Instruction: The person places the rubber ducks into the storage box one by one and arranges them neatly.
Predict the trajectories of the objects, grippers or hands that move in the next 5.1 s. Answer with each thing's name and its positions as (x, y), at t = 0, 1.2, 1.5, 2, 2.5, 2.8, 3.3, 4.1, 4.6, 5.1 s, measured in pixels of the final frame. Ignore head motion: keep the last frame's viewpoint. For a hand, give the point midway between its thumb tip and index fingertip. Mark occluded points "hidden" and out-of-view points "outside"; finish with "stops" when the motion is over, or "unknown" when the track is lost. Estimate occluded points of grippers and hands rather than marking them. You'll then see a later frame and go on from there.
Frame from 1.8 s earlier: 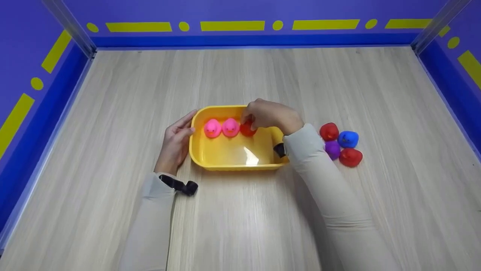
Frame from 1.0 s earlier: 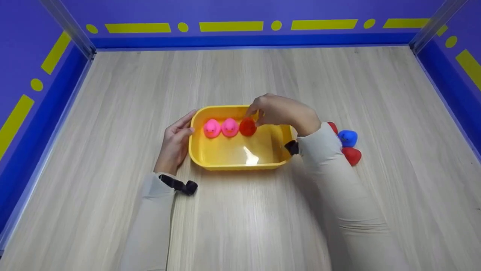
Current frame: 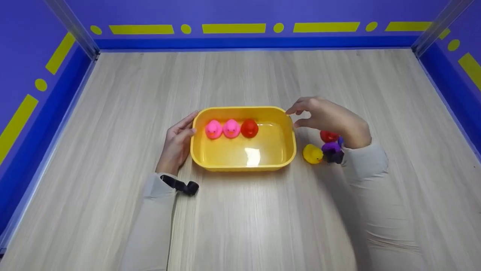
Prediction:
red rubber duck: (329, 135) (329, 135) (329, 134) (328, 134) (326, 132) (325, 127) (318, 121) (298, 117) (283, 118) (270, 121)
right hand: (293, 125) (329, 135) (332, 139) (331, 138) (329, 136) (328, 133) (322, 128) (302, 123) (286, 124) (273, 126)

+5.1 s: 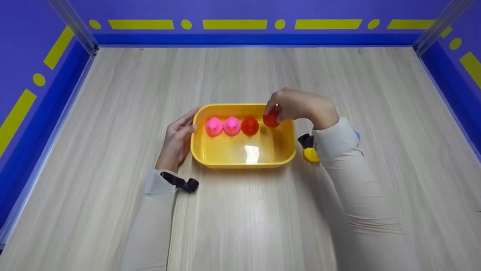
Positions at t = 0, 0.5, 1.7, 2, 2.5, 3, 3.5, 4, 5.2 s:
red rubber duck: (271, 118) (269, 123) (268, 128) stops
right hand: (274, 124) (272, 126) (272, 129) (272, 130) (270, 128) (273, 124) (285, 127) (302, 134) (317, 158)

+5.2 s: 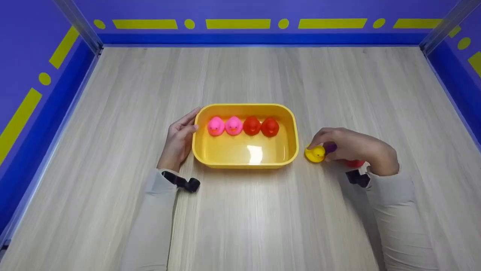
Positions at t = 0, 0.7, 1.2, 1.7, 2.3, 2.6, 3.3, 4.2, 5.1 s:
yellow rubber duck: (315, 154) (314, 153) (314, 149) (314, 143) (307, 135) (306, 133) (283, 130) (247, 133) (221, 143)
right hand: (320, 159) (319, 158) (319, 155) (319, 148) (312, 141) (310, 138) (289, 135) (251, 140) (224, 146)

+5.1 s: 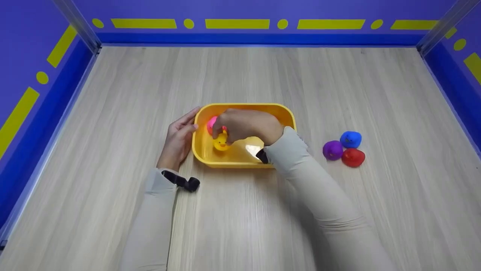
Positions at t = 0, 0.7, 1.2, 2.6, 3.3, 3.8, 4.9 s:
right hand: (224, 145) (221, 146) (222, 146) (228, 141) (253, 134) (275, 133) (321, 136)

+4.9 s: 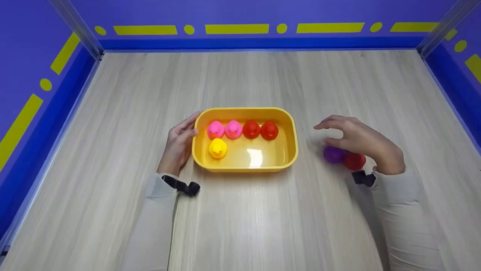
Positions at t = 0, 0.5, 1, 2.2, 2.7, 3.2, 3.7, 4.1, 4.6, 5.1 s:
blue rubber duck: (351, 143) (351, 143) (351, 143) (348, 142) (347, 142) (347, 140) (340, 137) (333, 135) (323, 133) (309, 129)
right hand: (321, 139) (332, 137) (344, 137) (352, 144) (352, 145) (351, 143) (344, 140) (339, 139) (326, 138) (313, 134)

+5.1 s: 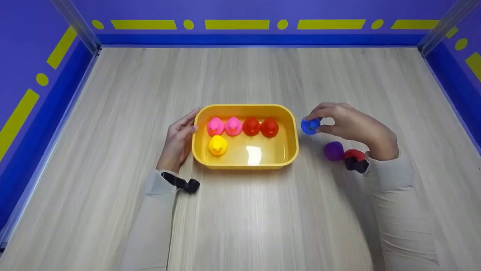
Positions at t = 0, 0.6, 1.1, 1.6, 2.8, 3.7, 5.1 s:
blue rubber duck: (310, 126) (295, 122) (280, 123) (263, 132) (239, 144) (232, 146) (232, 146)
right hand: (314, 131) (299, 129) (284, 131) (265, 139) (242, 149) (235, 149) (232, 147)

